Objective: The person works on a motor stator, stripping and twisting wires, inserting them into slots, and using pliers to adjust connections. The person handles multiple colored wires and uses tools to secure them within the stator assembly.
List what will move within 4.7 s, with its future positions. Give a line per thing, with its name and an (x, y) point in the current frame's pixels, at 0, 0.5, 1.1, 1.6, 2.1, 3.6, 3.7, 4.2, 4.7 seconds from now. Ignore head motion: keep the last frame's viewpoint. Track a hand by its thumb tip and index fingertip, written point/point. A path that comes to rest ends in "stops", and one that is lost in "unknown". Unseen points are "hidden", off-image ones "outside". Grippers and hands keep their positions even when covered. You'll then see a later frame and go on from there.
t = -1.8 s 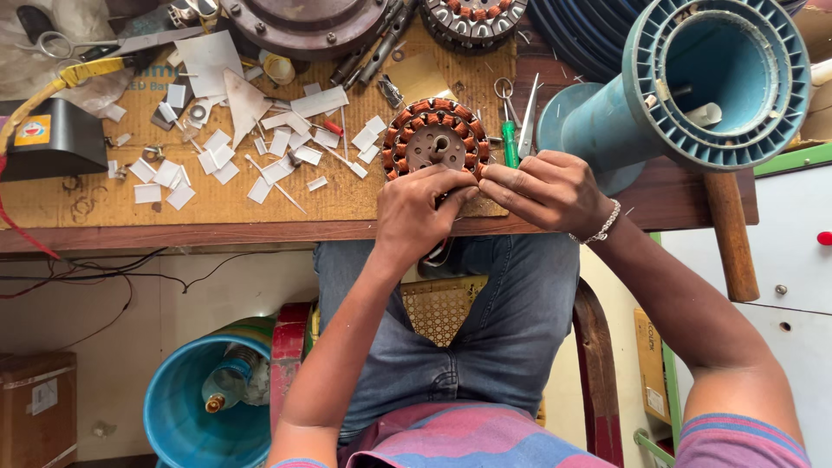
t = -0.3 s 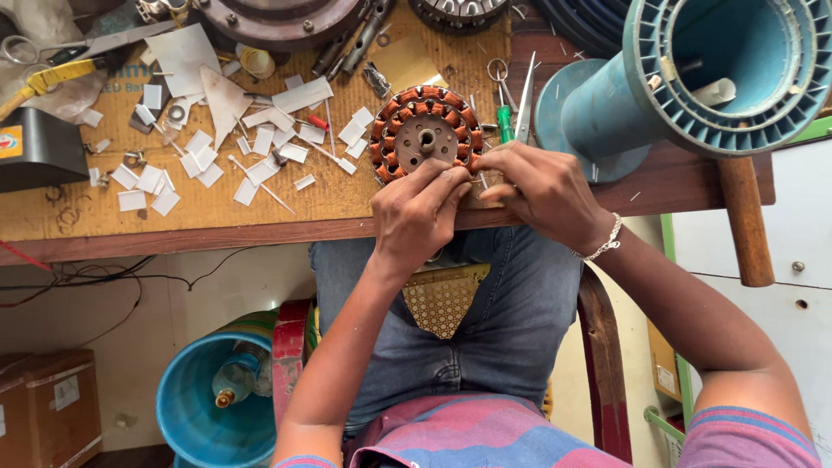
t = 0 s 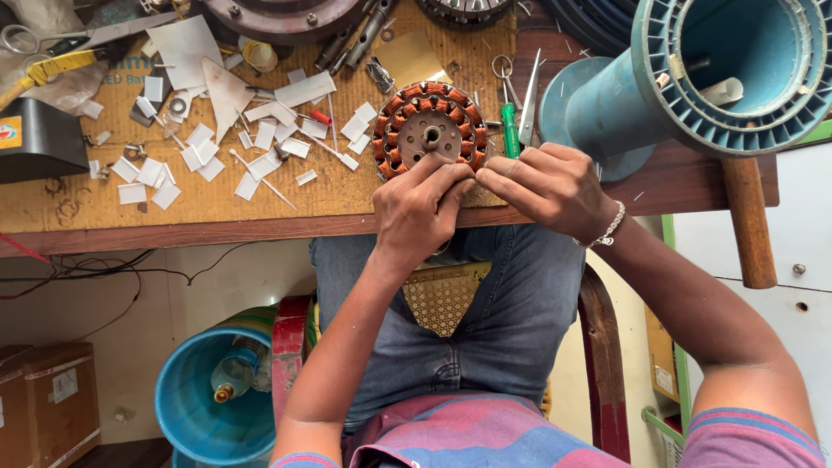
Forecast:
copper-wound motor stator: (430, 135) (432, 135) (431, 125) (428, 160) (433, 159) (421, 176) (421, 176) (411, 176) (422, 164)
yellow lead wire: hidden hidden hidden hidden (461, 276) (423, 291) (424, 290) (434, 296) (434, 298)
left hand: (468, 181)/(467, 170) (470, 183)/(472, 169) (470, 178)/(472, 168) (421, 165)/(390, 150) (439, 155)/(428, 127) (386, 291)/(387, 284) (373, 284)/(371, 277) (410, 176)/(390, 145) (419, 160)/(410, 133)
right hand: (498, 188)/(481, 171) (486, 184)/(492, 172) (488, 176)/(496, 172) (472, 254)/(467, 239) (442, 272)/(442, 269) (437, 290)/(439, 292) (435, 297)/(437, 295) (435, 315)/(438, 308) (440, 323)/(440, 316)

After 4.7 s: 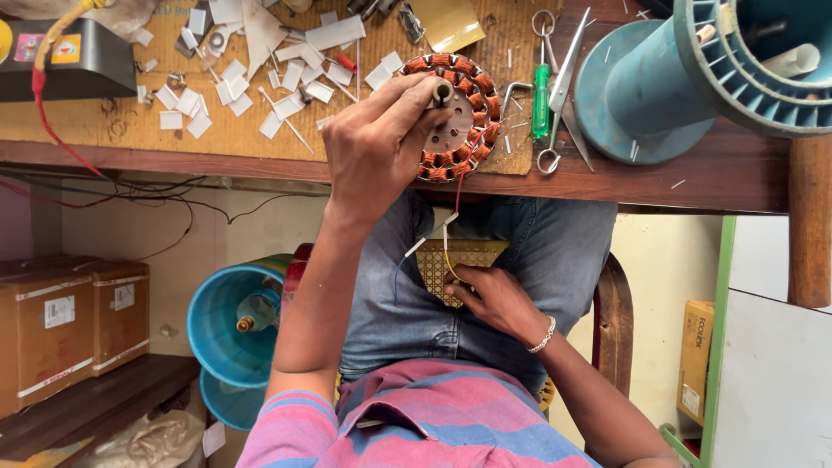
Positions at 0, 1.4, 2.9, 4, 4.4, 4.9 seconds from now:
copper-wound motor stator: (449, 117) (420, 104) stops
yellow lead wire: (449, 264) (442, 252) (457, 243) (477, 260) (374, 204) (369, 202)
left hand: (442, 109)/(435, 77) (426, 223)/(431, 201) (434, 259)/(439, 227) (451, 263)/(469, 245) (375, 157)/(380, 153) (357, 176)/(365, 173)
right hand: (450, 289)/(452, 283) (452, 266)/(459, 262) (483, 245)/(491, 245) (491, 272)/(501, 272) (571, 268)/(572, 269) (490, 166)/(485, 155)

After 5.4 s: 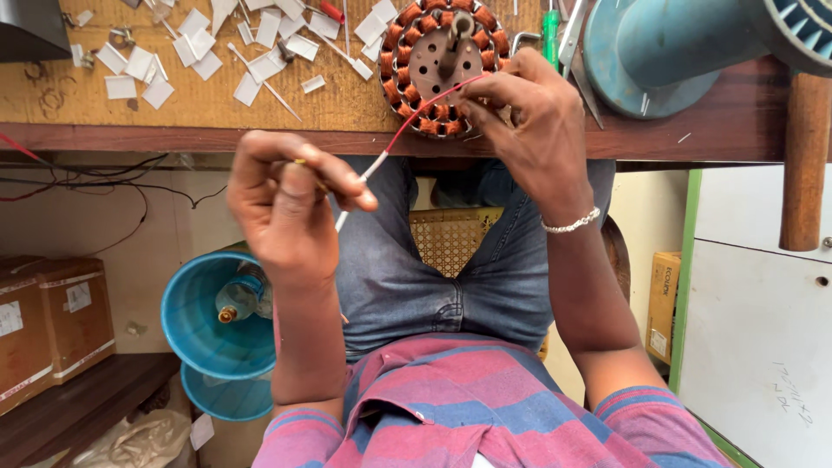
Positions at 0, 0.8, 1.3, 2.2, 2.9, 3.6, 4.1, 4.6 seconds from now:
copper-wound motor stator: (443, 68) (449, 58) (438, 67) (417, 67) (418, 59) (418, 63) stops
yellow lead wire: (304, 164) (478, 114) (467, 114) (472, 110) (474, 111) (476, 113) (478, 114) (469, 112)
left hand: (298, 163)/(315, 164) (474, 118)/(473, 104) (460, 117)/(458, 106) (455, 112)/(451, 98) (458, 114)/(454, 101) (461, 118)/(456, 102) (462, 119)/(457, 104) (455, 113)/(454, 101)
right hand: (464, 104)/(469, 83) (493, 114)/(502, 99) (485, 100)/(498, 97) (483, 108)/(498, 96) (505, 105)/(513, 94) (492, 104)/(504, 95) (497, 95)/(508, 98) (492, 100)/(508, 100)

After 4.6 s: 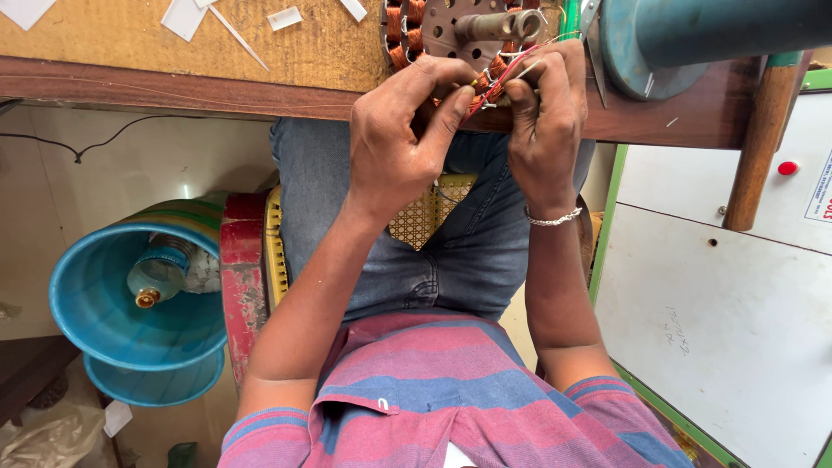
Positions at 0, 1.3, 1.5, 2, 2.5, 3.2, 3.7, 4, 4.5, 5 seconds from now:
copper-wound motor stator: (464, 34) (472, 31) (484, 35) (463, 9) outside outside outside outside outside outside
green-handled screwdriver: (569, 18) (569, 18) (569, 18) (569, 18) (569, 18) outside outside outside (521, 37) (521, 37)
yellow lead wire: (473, 86) (461, 68) (521, 119) (563, 124) (520, 64) stops
left hand: (469, 90)/(468, 74) outside (494, 51)/outside (498, 38)/outside (474, 27)/outside (454, 11)/outside (447, 22)/outside (449, 18)/outside (441, 26)/outside outside
right hand: (505, 75)/(516, 75) (548, 59)/(534, 51) (554, 60)/(532, 53) (643, 62)/(629, 61) (546, 10)/outside outside outside outside outside outside

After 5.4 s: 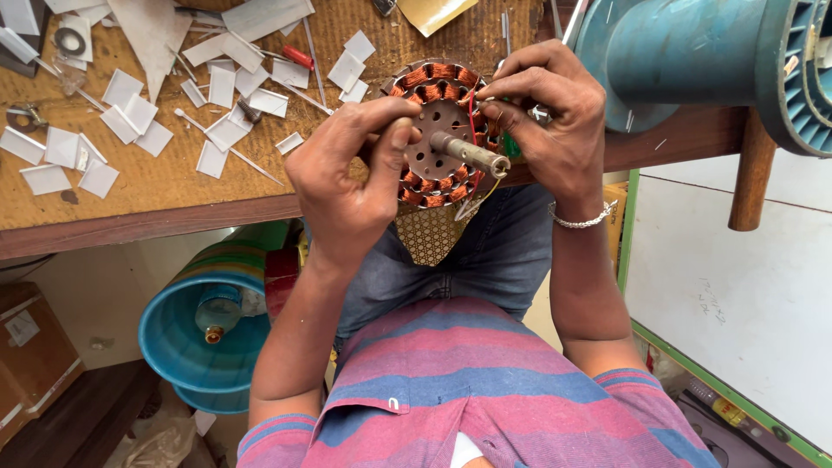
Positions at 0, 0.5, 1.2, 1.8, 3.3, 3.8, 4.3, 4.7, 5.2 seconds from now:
copper-wound motor stator: (439, 134) (444, 127) (424, 128) (426, 136) (454, 146) (440, 149) (430, 157) (423, 147) (417, 146)
left hand: (407, 120)/(410, 106) (396, 106)/(402, 99) (457, 157)/(454, 144) (453, 172)/(454, 146) (373, 124)/(382, 85) (361, 121)/(373, 87) (356, 129)/(369, 89) (351, 123)/(367, 93) (347, 124)/(369, 90)
right hand: (484, 107)/(487, 90) (494, 101)/(493, 83) (463, 136)/(473, 114) (457, 134)/(469, 106) (527, 148)/(517, 152) (528, 170)/(509, 170) (514, 182)/(495, 168) (524, 189)/(513, 177) (540, 202)/(504, 189)

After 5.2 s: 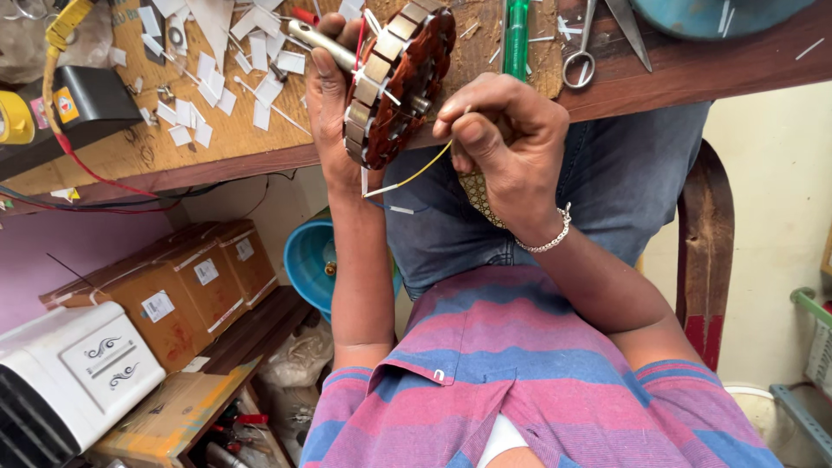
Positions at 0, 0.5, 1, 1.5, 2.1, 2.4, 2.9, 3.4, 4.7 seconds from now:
copper-wound motor stator: (399, 85) (396, 87) (401, 91) (407, 96) (410, 101) (416, 94) (422, 98) (429, 103) (400, 89)
left hand: (316, 66)/(341, 31) (313, 65)/(337, 30) (320, 68)/(344, 34) (327, 74)/(360, 39) (328, 73)/(366, 76) (327, 76)/(348, 38) (333, 79)/(355, 46) (336, 84)/(356, 48) (316, 66)/(344, 29)
right hand: (466, 133)/(451, 122) (459, 130)/(451, 109) (442, 119)/(444, 113) (442, 113)/(444, 107) (489, 112)/(474, 91) (463, 119)/(463, 107) (458, 124)/(460, 110) (469, 112)/(467, 101) (436, 98)/(447, 87)

